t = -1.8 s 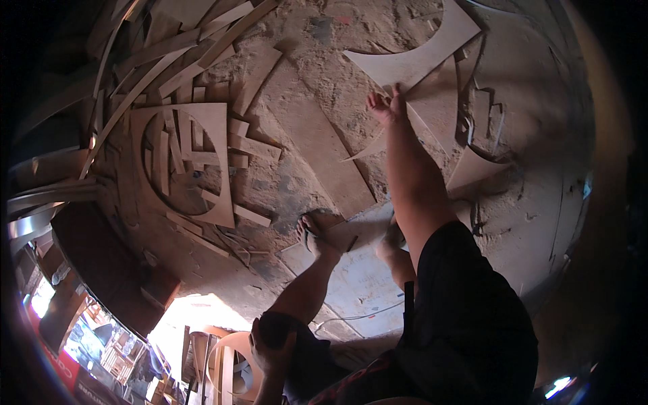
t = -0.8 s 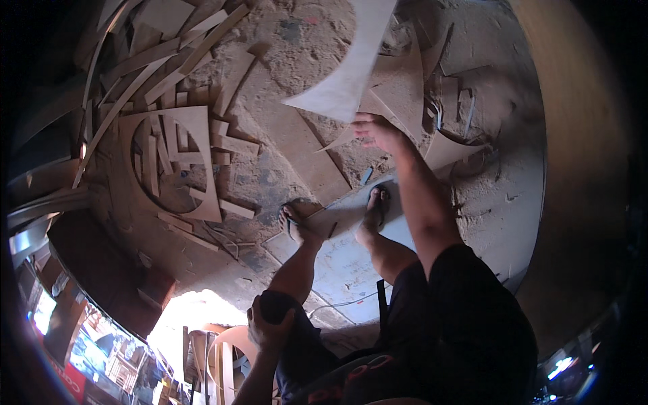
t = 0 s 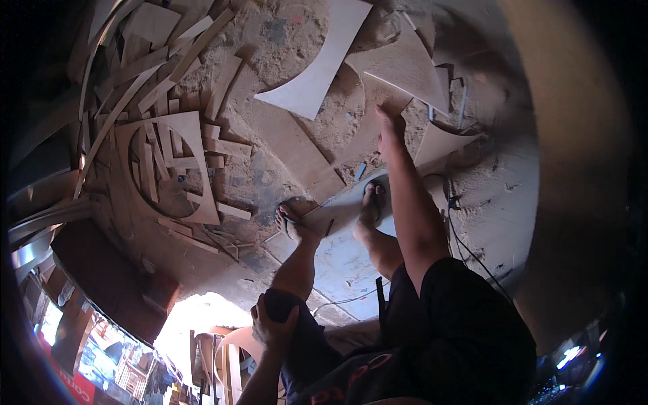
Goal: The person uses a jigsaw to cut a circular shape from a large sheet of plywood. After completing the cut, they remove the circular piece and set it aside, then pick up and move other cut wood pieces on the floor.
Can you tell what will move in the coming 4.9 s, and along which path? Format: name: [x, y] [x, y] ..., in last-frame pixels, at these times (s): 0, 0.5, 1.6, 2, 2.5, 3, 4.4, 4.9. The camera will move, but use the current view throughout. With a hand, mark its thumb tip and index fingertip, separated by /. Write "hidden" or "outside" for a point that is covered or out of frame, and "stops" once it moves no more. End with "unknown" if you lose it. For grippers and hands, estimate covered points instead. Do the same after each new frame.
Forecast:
curved plywood offcut with long pointed tips: [379, 101] [422, 132] [331, 74] [266, 38] [266, 38] [266, 38] hidden hidden
small triangular plywood offcut: [411, 69] [411, 69] [411, 69] [411, 69] [386, 78] [435, 376] outside [522, 393]
left hand: [298, 311]/[261, 295] [309, 308]/[276, 295] [310, 311]/[279, 300] [296, 314]/[263, 297] [283, 319]/[250, 297] [321, 319]/[289, 289] [489, 381]/[514, 364] [507, 345]/[525, 332]
right hand: [376, 108]/[380, 107] [413, 163]/[403, 158] [335, 160]/[325, 150] [386, 114]/[407, 108] [378, 102]/[388, 96] [390, 293]/[396, 285] [424, 383]/[428, 378] [449, 371]/[449, 370]

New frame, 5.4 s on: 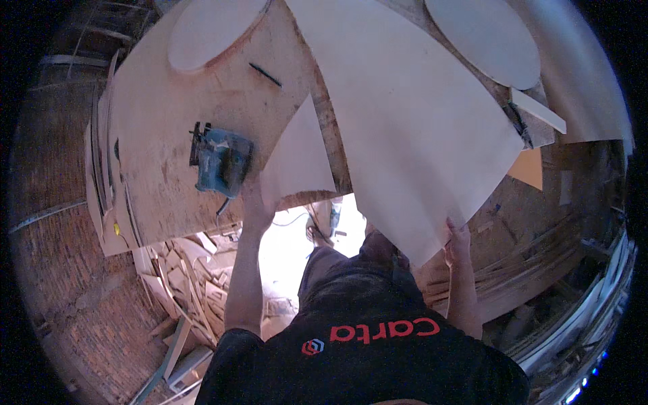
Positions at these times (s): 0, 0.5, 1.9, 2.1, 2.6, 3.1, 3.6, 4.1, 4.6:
small triangular plywood offcut: [301, 157] [314, 163] [318, 153] [319, 154] [316, 142] [307, 146] [312, 148] [302, 143] [299, 138]
large tapered plywood sheet: [405, 116] [411, 149] [408, 138] [411, 135] [406, 116] [407, 111] stops
round plywood disc: [484, 35] [484, 35] [484, 35] [484, 35] [484, 35] [486, 32] [495, 23] [408, 128] [419, 127]
left hand: [278, 196]/[261, 170] [292, 204]/[271, 176] [304, 190]/[285, 167] [307, 187]/[288, 164] [294, 174]/[281, 154] [290, 187]/[273, 158] [297, 185]/[275, 157] [339, 155]/[313, 129] [334, 172]/[313, 134]
right hand: [448, 218]/[451, 208] [453, 218]/[455, 211] [447, 218]/[448, 211] [449, 218]/[449, 211] [443, 219]/[448, 226] [504, 70]/[498, 77] [521, 58]/[518, 57] [456, 207]/[456, 197] [437, 206]/[433, 212]

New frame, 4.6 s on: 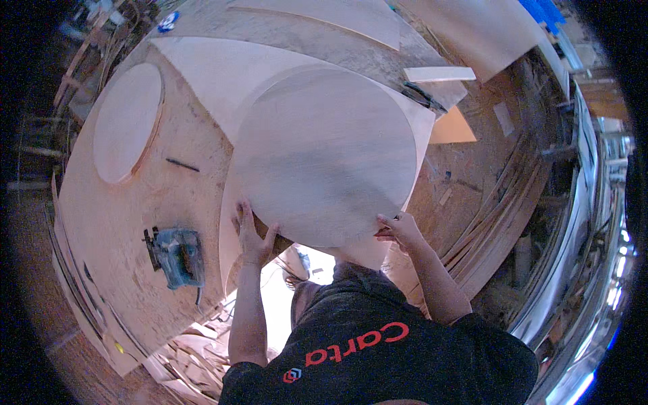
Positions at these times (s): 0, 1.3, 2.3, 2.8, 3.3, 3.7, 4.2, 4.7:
small triangular plywood offcut: [233, 211] [243, 218] [230, 192] [225, 184] [235, 192] [247, 212] [258, 201] [257, 206]
round plywood disc: [324, 157] [324, 156] [326, 156] [325, 156] [322, 160] [327, 151] [315, 153] [311, 153]
left hand: [276, 226]/[243, 202] [275, 218]/[249, 188] [271, 239]/[235, 192] [268, 238]/[232, 195] [274, 229]/[241, 190] [269, 234]/[229, 209] [276, 227]/[240, 197] [274, 230]/[242, 202]
right hand: [379, 212]/[380, 218] [411, 177]/[422, 171] [397, 134]/[407, 127] [392, 127]/[400, 123] [397, 119]/[408, 111] [359, 176]/[368, 145] [315, 228]/[304, 191] [320, 225]/[306, 193]

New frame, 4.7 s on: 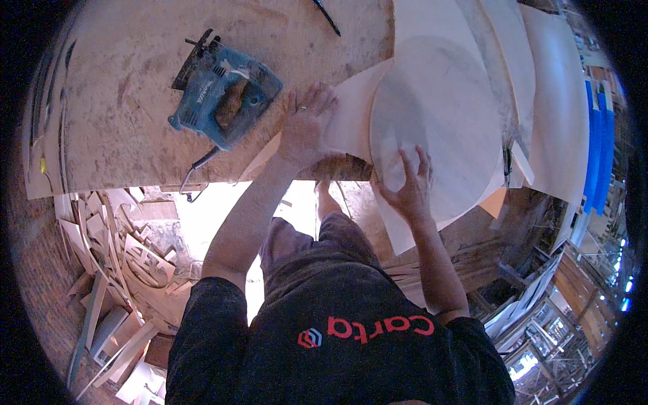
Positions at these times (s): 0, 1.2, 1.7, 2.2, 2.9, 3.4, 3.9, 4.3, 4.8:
small triangular plywood offcut: [348, 116] [348, 123] [353, 105] [346, 110] [348, 112] [338, 95] [328, 84] [304, 81] hidden
round plywood disc: [435, 127] [434, 139] [434, 129] [426, 131] [427, 131] [422, 127] [421, 132] [444, 135] [439, 132]
left hand: [342, 152]/[336, 99] [336, 154]/[335, 101] [373, 140]/[342, 95] [358, 160]/[358, 99] [358, 166]/[363, 103] [341, 142]/[346, 103] [320, 159]/[334, 95] [303, 158]/[307, 91] [301, 167]/[310, 101]
right hand: [383, 182]/[404, 149] [383, 177]/[403, 146] [380, 180]/[402, 148] [447, 205]/[463, 204] [453, 201]/[465, 200] [447, 200]/[457, 199] [453, 200]/[465, 200] [484, 151]/[496, 143] [485, 120]/[490, 110]

